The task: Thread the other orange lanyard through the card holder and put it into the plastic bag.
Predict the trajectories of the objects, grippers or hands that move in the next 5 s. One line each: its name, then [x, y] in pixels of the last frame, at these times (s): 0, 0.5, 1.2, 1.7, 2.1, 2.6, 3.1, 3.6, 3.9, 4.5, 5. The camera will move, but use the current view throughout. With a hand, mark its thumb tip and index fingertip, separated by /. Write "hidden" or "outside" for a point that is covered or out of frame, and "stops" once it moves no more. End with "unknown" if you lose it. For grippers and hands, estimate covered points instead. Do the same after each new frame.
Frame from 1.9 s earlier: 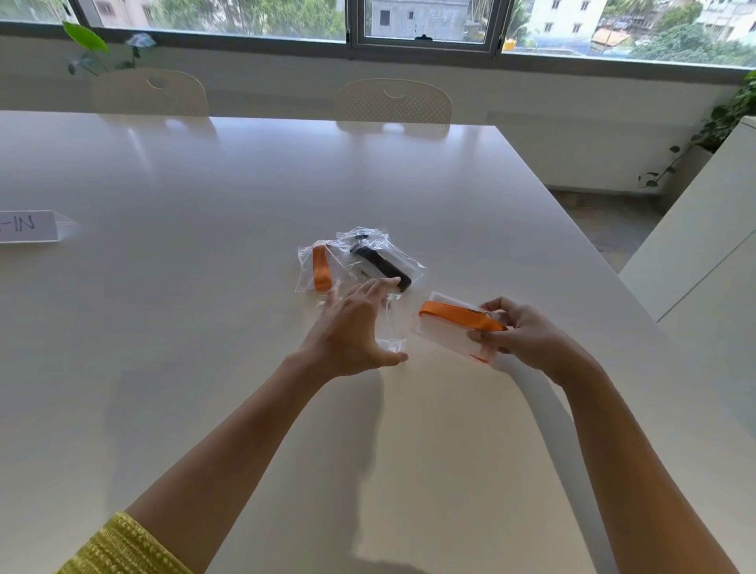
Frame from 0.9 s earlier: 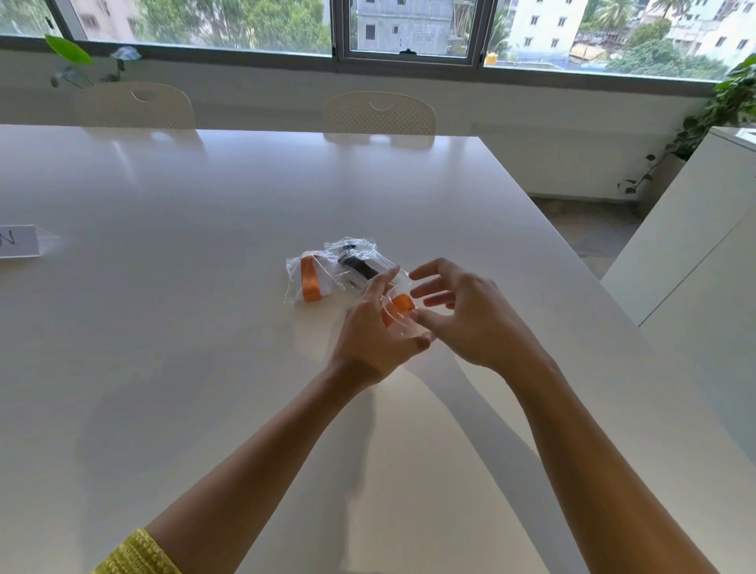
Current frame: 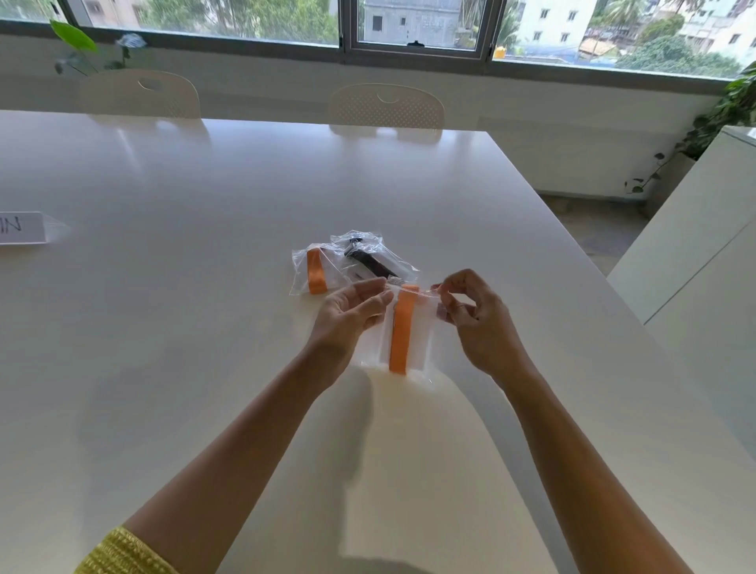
clear card holder with orange lanyard: [404, 331] [406, 328] [411, 325] [411, 317] [409, 321] [408, 320] [405, 317] [405, 306] [388, 294] [349, 285] [356, 275]
clear plastic bag: [404, 331] [406, 328] [411, 325] [411, 319] [409, 321] [408, 320] [405, 317] [405, 306] [390, 294] [352, 283] [359, 274]
bagged card holder with black lanyard: [373, 264] [373, 264] [373, 264] [373, 264] [373, 264] [373, 264] [373, 264] [373, 264] [383, 261] [393, 258] [423, 220]
left hand: [391, 295]/[386, 284] [384, 290]/[391, 283] [386, 289]/[396, 286] [386, 286]/[393, 284] [390, 287]/[398, 281] [386, 287]/[395, 283] [382, 282]/[394, 279] [385, 276]/[396, 272] [389, 281]/[394, 280] [338, 275]/[340, 264] [342, 255]/[343, 249]
right hand: [445, 295]/[440, 292] [441, 303]/[437, 292] [448, 301]/[443, 291] [447, 293]/[449, 287] [443, 296]/[439, 293] [442, 296]/[440, 293] [445, 296]/[438, 295] [438, 280]/[437, 286] [426, 258]/[418, 261] [379, 280]/[395, 271] [439, 219]/[437, 223]

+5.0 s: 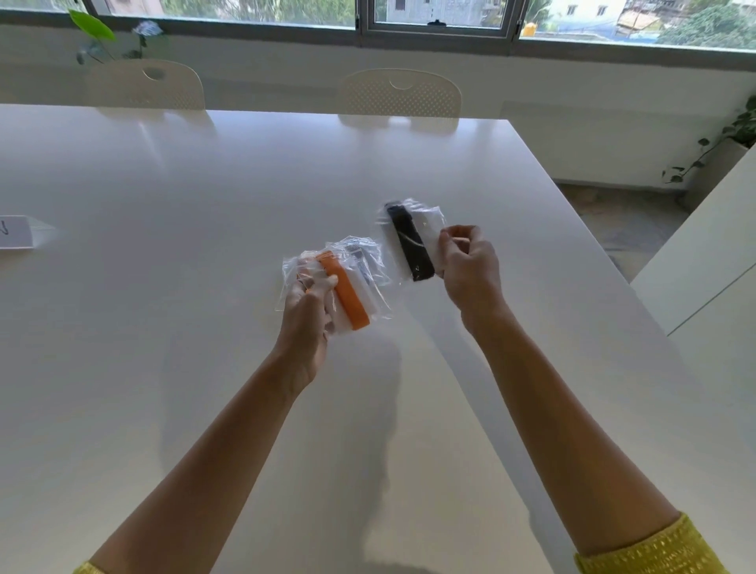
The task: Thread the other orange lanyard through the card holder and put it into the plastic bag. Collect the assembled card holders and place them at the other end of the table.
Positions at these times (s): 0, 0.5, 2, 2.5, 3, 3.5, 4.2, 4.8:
clear card holder with orange lanyard: [345, 292] [334, 285] hidden [273, 275] [287, 271] [344, 288] [289, 299] [74, 295]
clear plastic bag: [348, 291] [336, 285] hidden [274, 274] [288, 271] [344, 288] [289, 299] [74, 295]
bagged card holder with black lanyard: [411, 241] [311, 307] [307, 302] [244, 306] [251, 307] [304, 308] [239, 323] [13, 314]
bagged card holder with black lanyard: [363, 258] [363, 258] [303, 295] [232, 302] [240, 304] [295, 303] [220, 321] outside
bagged card holder with orange lanyard: [298, 272] [298, 272] [298, 272] [298, 272] [330, 268] [371, 298] [316, 306] [71, 300]
left hand: [328, 271]/[332, 262] [335, 291]/[333, 279] [302, 273]/[325, 264] [252, 289]/[250, 265] [261, 291]/[260, 270] [312, 296]/[309, 280] [231, 313]/[232, 296] outside/[2, 302]
right hand: [440, 231]/[438, 234] [346, 289]/[350, 289] [307, 290]/[321, 278] [331, 267]/[368, 265] [327, 285]/[331, 287] [353, 285]/[344, 292] [298, 310]/[292, 308] [47, 316]/[65, 299]

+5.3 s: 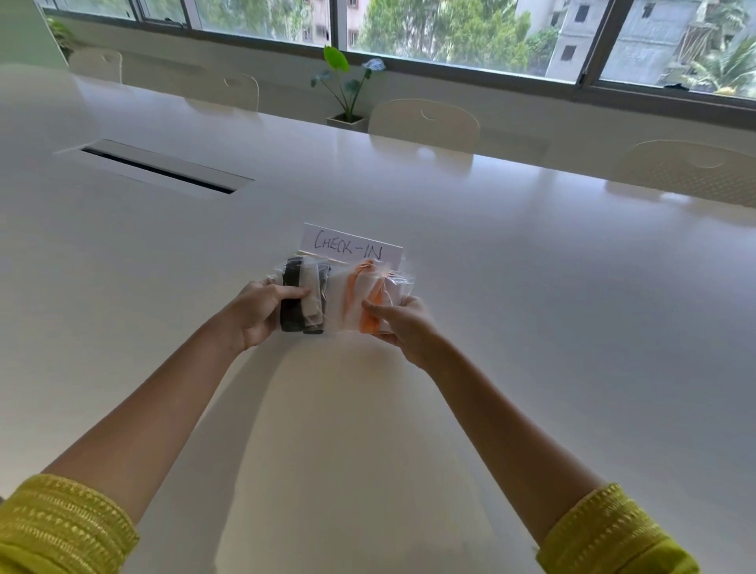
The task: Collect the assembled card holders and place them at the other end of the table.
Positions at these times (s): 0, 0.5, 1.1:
clear card holder with orange lanyard: [353, 296] [330, 270] [329, 274]
clear plastic bag: [353, 296] [330, 270] [329, 274]
bagged card holder with black lanyard: [317, 298] [304, 270] [307, 272]
bagged card holder with black lanyard: [295, 295] [281, 264] [293, 268]
bagged card holder with orange lanyard: [380, 302] [354, 276] [358, 287]
left hand: [310, 293]/[315, 285] [292, 265]/[289, 260] [280, 249]/[273, 252]
right hand: [363, 307]/[369, 304] [338, 276]/[376, 275] [419, 275]/[449, 274]

